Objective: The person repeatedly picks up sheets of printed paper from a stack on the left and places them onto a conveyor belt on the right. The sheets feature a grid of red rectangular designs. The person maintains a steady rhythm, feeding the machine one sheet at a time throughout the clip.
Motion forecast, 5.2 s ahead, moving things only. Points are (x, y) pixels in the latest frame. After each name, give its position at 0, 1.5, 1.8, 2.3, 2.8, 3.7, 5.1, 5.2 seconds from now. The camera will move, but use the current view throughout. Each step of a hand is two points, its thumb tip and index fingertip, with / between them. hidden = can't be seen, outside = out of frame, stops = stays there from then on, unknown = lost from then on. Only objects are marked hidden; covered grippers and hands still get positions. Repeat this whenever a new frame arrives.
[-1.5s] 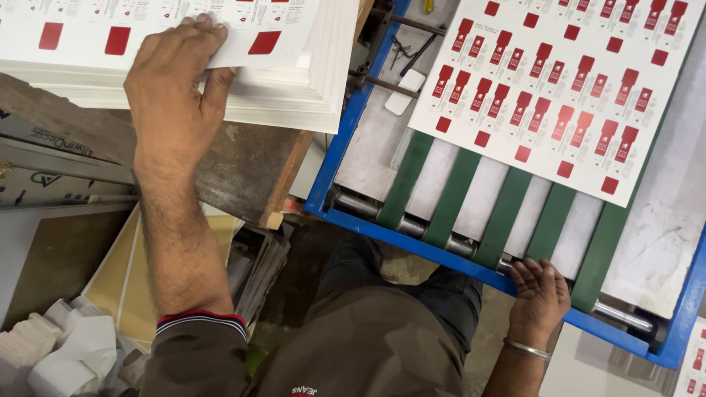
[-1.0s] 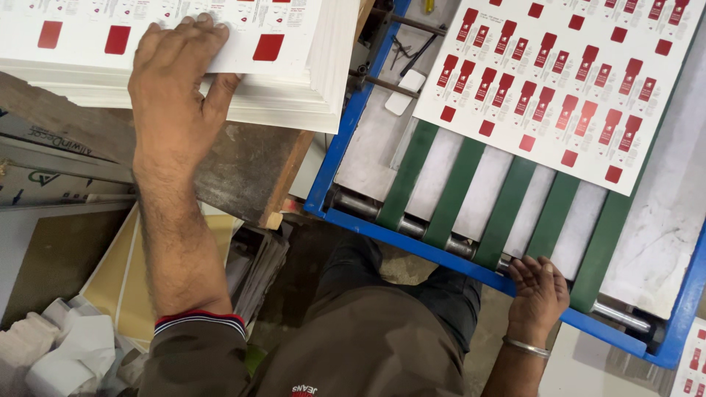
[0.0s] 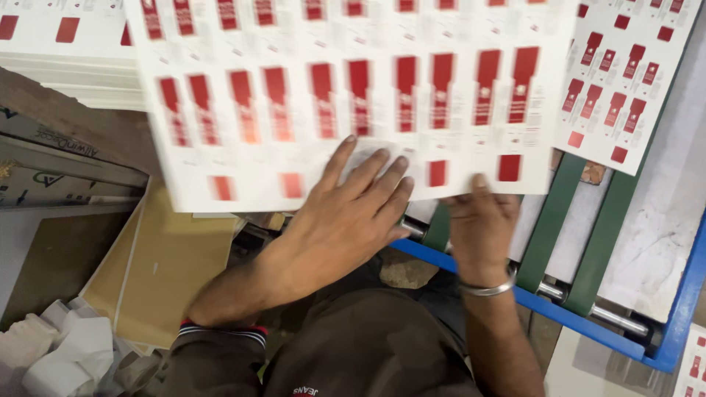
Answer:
white sheet with red print: (347, 72) (524, 162) (525, 156) (526, 143) (556, 73) stops
white sheet with red print: (64, 24) (156, 31) (156, 33) (161, 31) (143, 3) (533, 147) (510, 197) (511, 197)
white sheet with red print: hidden hidden hidden hidden (285, 48) (285, 48) (154, 35) (152, 36)
left hand: (402, 235)/(403, 181) (249, 76)/(231, 40) (244, 76)/(231, 39) (235, 77)/(231, 48) (215, 48)/(223, 23) (282, 91)/(240, 23) (267, 61)/(235, 22) (267, 62)/(235, 23)
right hand: (483, 173)/(481, 159) (574, 234)/(572, 226) (570, 229)/(570, 219) (568, 227)/(556, 223) (538, 223)/(529, 213) (575, 244)/(580, 236) (549, 276)/(549, 266) (549, 276)/(549, 266)

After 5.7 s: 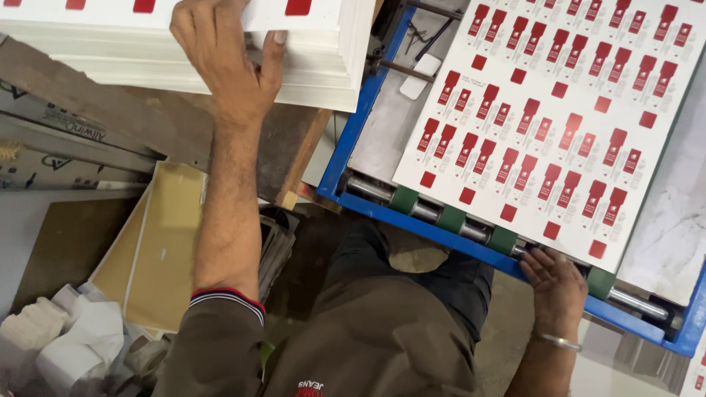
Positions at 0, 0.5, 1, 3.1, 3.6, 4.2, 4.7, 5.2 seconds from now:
white sheet with red print: (154, 11) (147, 4) outside outside outside (505, 83) (586, 123) (589, 82)
left hand: (281, 33)/outside (271, 24)/outside (284, 53)/(267, 18) (209, 52)/(207, 34) (265, 57)/(278, 8) (400, 157)/(385, 107) (278, 64)/(268, 17) (255, 63)/(260, 40)
right hand: (564, 258)/(551, 251) (559, 270)/(547, 265) (562, 271)/(550, 268) outside (536, 147)/(527, 141) (549, 168)/(559, 160) (613, 196)/(625, 188) (624, 166)/(613, 166)

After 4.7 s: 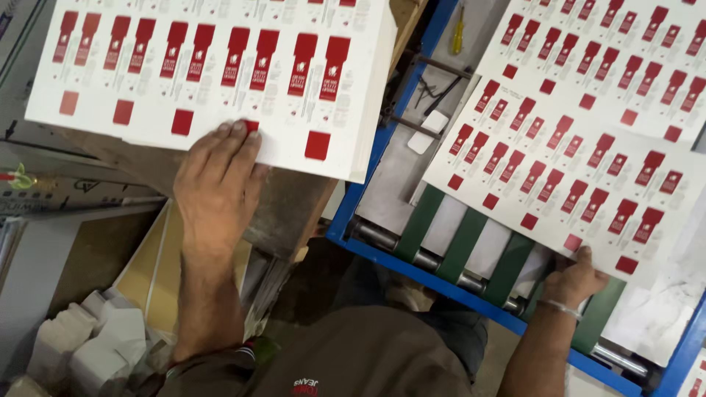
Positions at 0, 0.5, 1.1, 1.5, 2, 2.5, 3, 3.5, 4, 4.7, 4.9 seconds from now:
white sheet with red print: (563, 176) (566, 138) (605, 93) (605, 93) (605, 93) hidden hidden hidden hidden hidden hidden
white sheet with red print: (199, 50) (189, 88) (437, 176) (578, 198) (565, 169) (621, 161) (621, 161) (621, 161) hidden hidden hidden
white sheet with red print: hidden hidden (147, 88) (193, 91) (196, 94) (256, 118) (546, 154) (553, 194) (583, 130) stops
white sheet with red print: hidden hidden hidden hidden hidden (75, 106) (75, 106) (195, 113) (199, 111) (560, 163) (565, 195)
left hand: (264, 165)/(254, 137) (246, 165)/(249, 151) (451, 303)/(456, 267) (298, 168)/(285, 129) (293, 167)/(277, 140) (330, 183)/(342, 152) (336, 183)/(296, 119) (298, 159)/(280, 138) (255, 153)/(267, 127) (318, 175)/(276, 112) (292, 158)/(259, 114)
right hand: (586, 245)/(598, 238) (597, 218)/(588, 215) (513, 218)/(522, 196) (605, 258)/(618, 248) (593, 224)/(594, 217) (494, 227)/(483, 205) (602, 237)/(612, 238) (606, 261)/(610, 251) (542, 242)/(534, 233) (591, 245)/(594, 240) (595, 272)/(605, 270)

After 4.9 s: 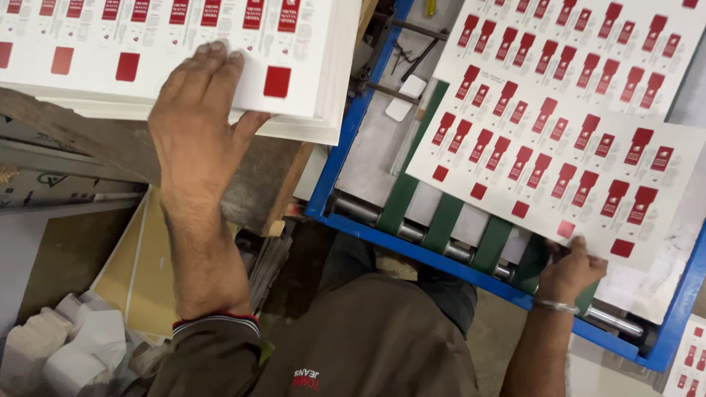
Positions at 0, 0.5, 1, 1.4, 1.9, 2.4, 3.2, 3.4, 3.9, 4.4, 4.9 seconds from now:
white sheet with red print: (552, 158) (535, 141) (566, 46) (566, 46) (566, 46) (566, 46) hidden hidden hidden hidden hidden
white sheet with red print: (149, 39) (165, 47) (283, 77) (487, 104) (530, 159) (559, 42) (559, 42) (559, 42) (559, 42) (559, 42) hidden
white sheet with red print: hidden hidden (50, 37) (50, 37) (164, 50) (170, 48) (487, 111) (545, 158) (526, 151) (547, 111) (547, 111)
white sheet with red print: hidden hidden hidden hidden hidden hidden (150, 39) (150, 39) (156, 46) (159, 52) (316, 86)
left hand: (271, 110)/(233, 58) (261, 115)/(243, 86) (383, 193)/(393, 149) (335, 163)/(305, 94) (260, 111)/(240, 79) (247, 114)/(245, 82) (341, 185)/(323, 126) (281, 105)/(234, 50) (264, 110)/(242, 76) (257, 110)/(244, 81) (417, 216)/(429, 182)
right hand: (581, 238)/(591, 236) (571, 217)/(568, 209) (455, 221)/(444, 180) (546, 193)/(558, 180) (574, 243)/(589, 235) (557, 226)/(546, 217) (553, 198)/(571, 183) (593, 239)/(604, 241) (581, 230)/(589, 220) (580, 212)/(571, 203) (451, 192)/(451, 162)

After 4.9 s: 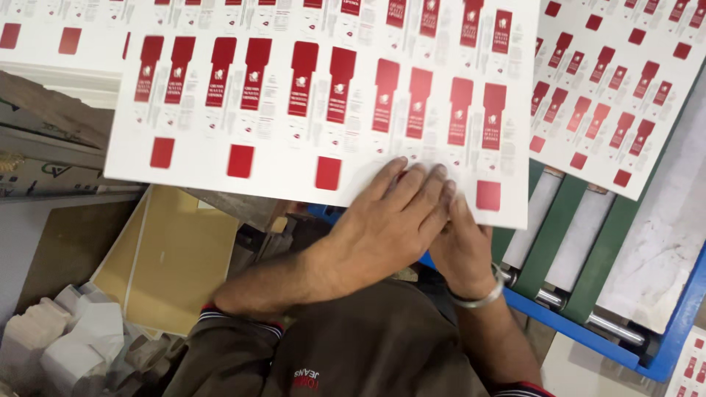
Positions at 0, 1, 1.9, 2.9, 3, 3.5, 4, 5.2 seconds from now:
white sheet with red print: (325, 83) (536, 146) (573, 41) (573, 41) (573, 41) hidden hidden hidden
white sheet with red print: (61, 28) (164, 45) (376, 96) (537, 141) stops
white sheet with red print: hidden hidden (88, 28) (176, 49) (173, 46) (354, 83) (544, 175) (568, 48)
white sheet with red print: hidden hidden hidden hidden hidden (83, 31) (83, 31) (308, 70)
left hand: (423, 216)/(436, 181) (264, 103)/(244, 71) (394, 222)/(388, 164) (258, 116)/(249, 81) (245, 100)/(246, 72) (421, 224)/(427, 175) (282, 103)/(239, 46) (392, 199)/(406, 160)
right hand: (457, 192)/(457, 162) (583, 215)/(587, 204) (486, 186)/(509, 159) (559, 224)/(551, 215) (536, 227)/(526, 222) (471, 196)/(473, 172) (584, 254)/(592, 259) (450, 223)/(443, 183)

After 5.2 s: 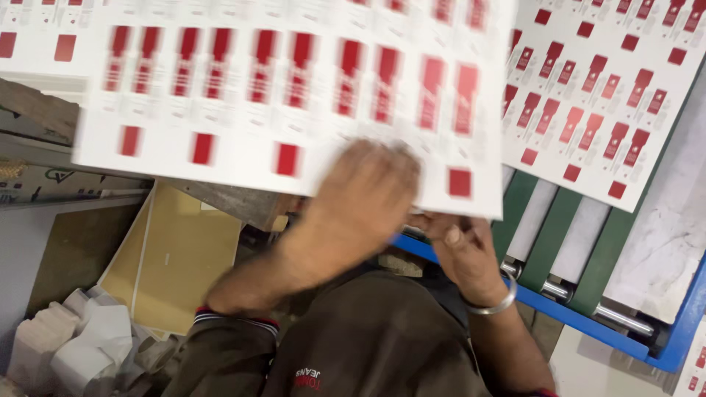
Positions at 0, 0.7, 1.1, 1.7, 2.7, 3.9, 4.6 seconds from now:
white sheet with red print: (298, 72) (544, 166) (532, 152) (548, 113) (548, 113) (548, 113) hidden
white sheet with red print: (44, 31) (142, 42) (153, 51) (201, 45) (537, 161) (601, 104) (601, 104)
white sheet with red print: hidden hidden hidden hidden (154, 35) (331, 80) (538, 159)
white sheet with red print: hidden hidden hidden hidden hidden (60, 15) (150, 27)
left hand: (390, 201)/(403, 160) (256, 105)/(221, 52) (254, 100)/(227, 69) (271, 125)/(277, 95) (254, 101)/(228, 66) (422, 220)/(438, 184) (259, 97)/(233, 60)
right hand: (451, 224)/(443, 182) (588, 249)/(596, 254) (579, 226)/(584, 214) (504, 207)/(493, 189) (576, 243)/(589, 232) (460, 202)/(468, 161) (578, 233)/(596, 230)

